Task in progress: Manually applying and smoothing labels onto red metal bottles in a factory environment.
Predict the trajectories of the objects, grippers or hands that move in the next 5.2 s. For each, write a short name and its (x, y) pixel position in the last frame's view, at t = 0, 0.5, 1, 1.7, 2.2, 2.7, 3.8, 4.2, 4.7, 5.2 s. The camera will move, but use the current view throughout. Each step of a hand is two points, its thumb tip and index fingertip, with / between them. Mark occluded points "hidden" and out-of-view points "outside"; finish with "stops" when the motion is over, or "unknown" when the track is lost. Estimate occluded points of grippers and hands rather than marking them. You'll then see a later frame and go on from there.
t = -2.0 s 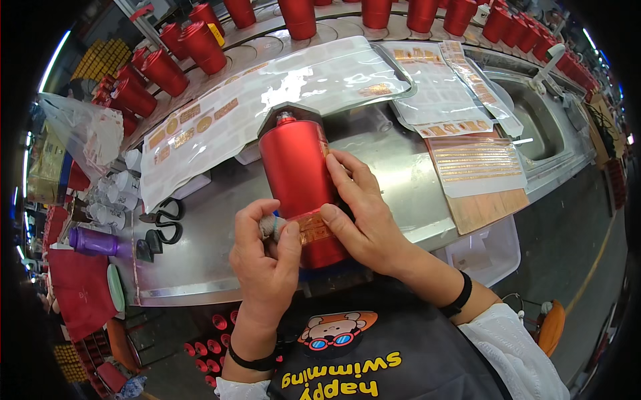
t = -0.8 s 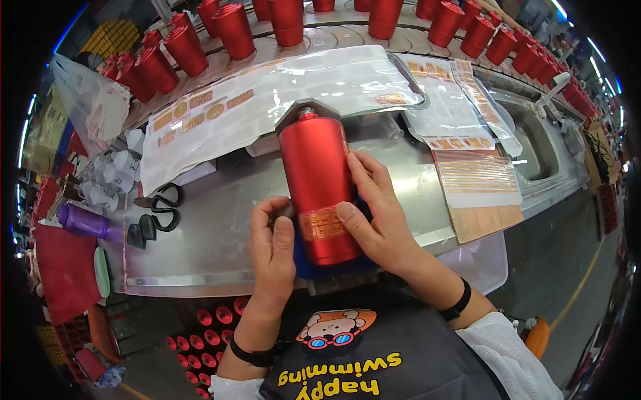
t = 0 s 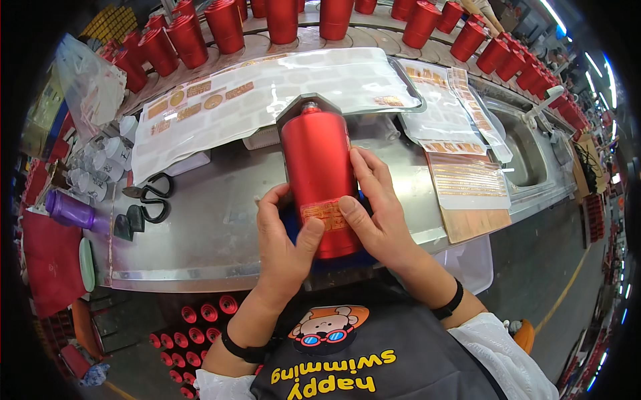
gold rectangular label: (324, 216) (319, 215) (313, 215) (309, 216) (309, 214) (313, 210) (311, 217) (312, 217) (309, 213) (313, 217)
left hand: (313, 219)/(289, 187) (363, 265)/(341, 216) (347, 253)/(334, 217) (320, 257)/(270, 210) (308, 258)/(305, 233) (336, 269)/(325, 226) (315, 236)/(287, 184) (321, 246)/(296, 199) (331, 277)/(324, 242) (342, 255)/(299, 206)

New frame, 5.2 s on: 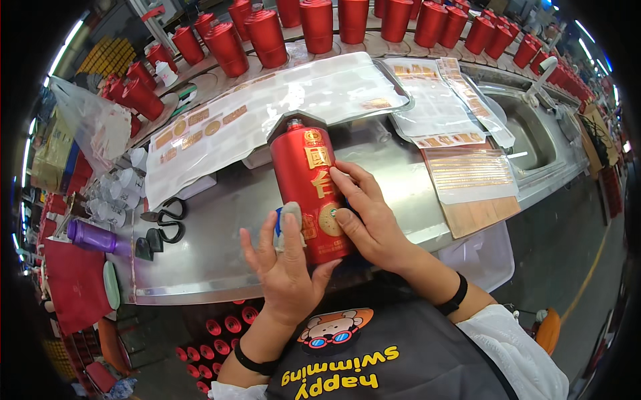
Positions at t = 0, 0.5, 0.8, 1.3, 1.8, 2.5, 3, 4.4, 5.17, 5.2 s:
gold rectangular label: (307, 226) (332, 217) (323, 220) (313, 221) (312, 222) (317, 221) (317, 220) (320, 219) stops
green plastic scraper: hidden hidden (378, 188) (379, 200) (358, 182) (371, 207) (369, 182) hidden hidden hidden
left hand: (340, 259)/(292, 217) (329, 257)/(275, 213) (329, 255)/(277, 210) (327, 266)/(274, 212) (321, 269)/(268, 212) (315, 244)/(274, 194) (326, 228)/(307, 194) (303, 235)/(295, 209) stops
right hand: (337, 214)/(333, 171) (346, 211)/(346, 165) (367, 198)/(370, 155) (377, 196)/(373, 175) (358, 194)/(343, 176) (365, 206)/(361, 187) (367, 190)/(356, 168) (343, 224)/(357, 219) stops

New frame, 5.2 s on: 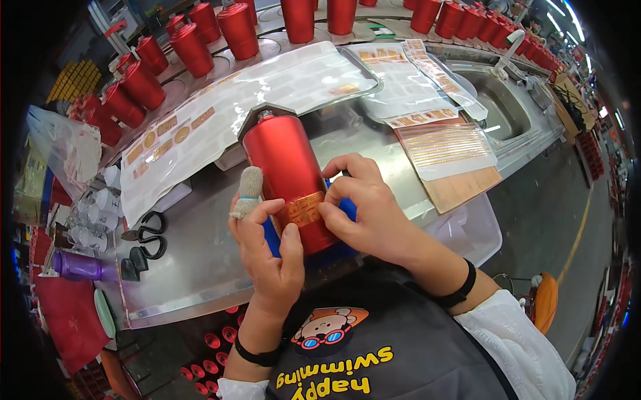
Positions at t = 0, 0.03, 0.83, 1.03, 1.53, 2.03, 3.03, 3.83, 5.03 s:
red metal bottle: (290, 180) (290, 180) (288, 178) (289, 177) (289, 176) (293, 173) (279, 155) (284, 182) (290, 176)
green plastic scraper: hidden hidden (362, 207) (360, 209) (357, 212) (363, 207) (382, 185) (383, 182) (346, 169)
left hand: (286, 228)/(278, 204) (287, 228)/(278, 204) (303, 213)/(290, 184) (306, 210)/(293, 181) (311, 208)/(291, 176) (314, 215)/(299, 197) (344, 197)/(325, 178) (336, 224)/(299, 189) (310, 226)/(292, 198)
right hand: (325, 209)/(335, 207) (325, 210)/(335, 208) (366, 198)/(351, 171) (364, 205)/(349, 180) (360, 205)/(344, 184) (365, 202)/(350, 178) (381, 168)/(368, 146) (383, 165)/(368, 145) (343, 174)/(329, 155)

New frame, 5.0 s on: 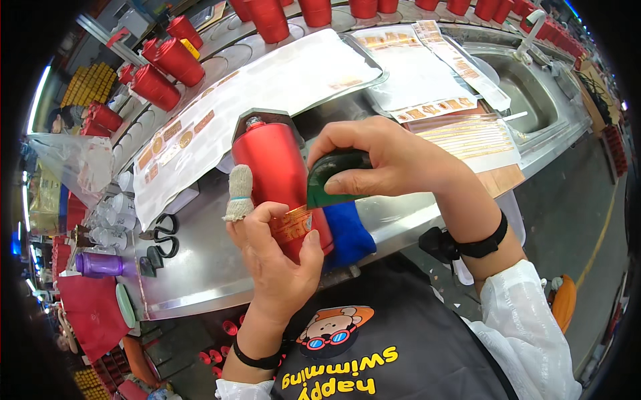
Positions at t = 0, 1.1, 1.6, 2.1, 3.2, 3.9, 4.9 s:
gold rectangular label: (291, 225) (299, 215) (298, 212) (291, 221) (298, 221) (295, 223) (305, 221)
green plastic scraper: (335, 178) (332, 179) (355, 186) (344, 196) (346, 207) hidden hidden
left hand: (303, 234)/(281, 209) (310, 228)/(296, 219) (308, 226)/(300, 223) (290, 235)/(282, 225) (285, 223)/(286, 204) (267, 220)/(261, 196) (288, 219)/(254, 186)
right hand: (330, 185)/(316, 164) (336, 200)/(315, 189) (358, 193)/(340, 172) (342, 210)/(322, 202) (332, 232)/(325, 218) (321, 219)/(325, 210) (322, 219)/(328, 217)

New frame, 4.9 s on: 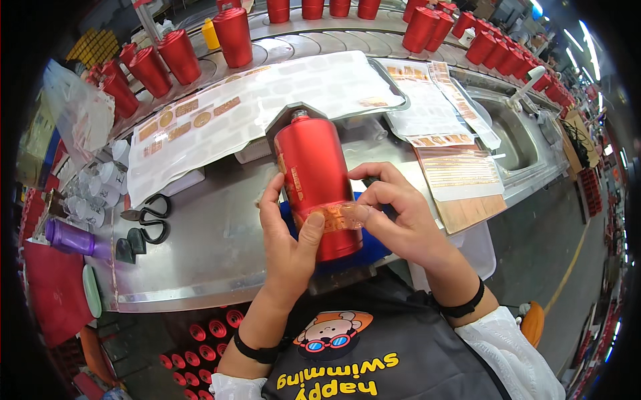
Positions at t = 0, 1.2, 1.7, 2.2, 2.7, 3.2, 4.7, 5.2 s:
gold rectangular label: (337, 217) (331, 218) (325, 217) (328, 218) (329, 218) (330, 218) (313, 214) (316, 220)
green plastic scraper: hidden (376, 209) (371, 207) (371, 208) (373, 207) (370, 207) (377, 189) (360, 256)
left hand: (320, 213)/(281, 178) (316, 213)/(280, 177) (312, 213)/(278, 175) (297, 215)/(280, 177) (308, 222)/(282, 176) (313, 212)/(279, 176) (332, 258)/(342, 231) (333, 251)/(274, 196)
right hand: (358, 216)/(360, 216) (352, 213)/(356, 210) (345, 213)/(353, 208) (346, 221)/(356, 209) (348, 219)/(360, 208) (345, 222)/(358, 210) (372, 191)/(369, 168) (373, 251)/(362, 236)

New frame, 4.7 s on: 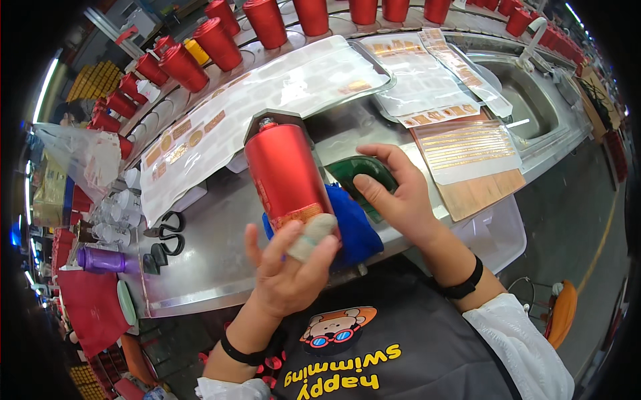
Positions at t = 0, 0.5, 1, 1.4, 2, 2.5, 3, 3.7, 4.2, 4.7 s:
gold rectangular label: (298, 216) (305, 221) (307, 215) (311, 218) (316, 217) (316, 214) (315, 211) (310, 219) (303, 221) (298, 221)
green plastic scraper: (362, 182) (341, 257) (345, 213) (349, 212) (328, 254) (348, 213) (318, 237) (345, 205) (339, 208) (334, 269)
left hand: (326, 256)/(324, 231) (327, 249)/(260, 203) (323, 258)/(292, 231) (322, 270)/(302, 243) (328, 254)/(275, 223) (314, 261)/(300, 254) (310, 260)/(302, 263) (332, 250)/(281, 213) (320, 256)/(261, 221) (310, 254)/(262, 223)
right hand: (354, 186)/(352, 161) (359, 250)/(336, 239) (340, 211)/(342, 195) (345, 209)/(348, 196) (346, 250)/(330, 245) (345, 220)/(345, 208) (339, 250)/(329, 242) (343, 194)/(348, 188) (342, 197)/(342, 182) (344, 263)/(330, 258)

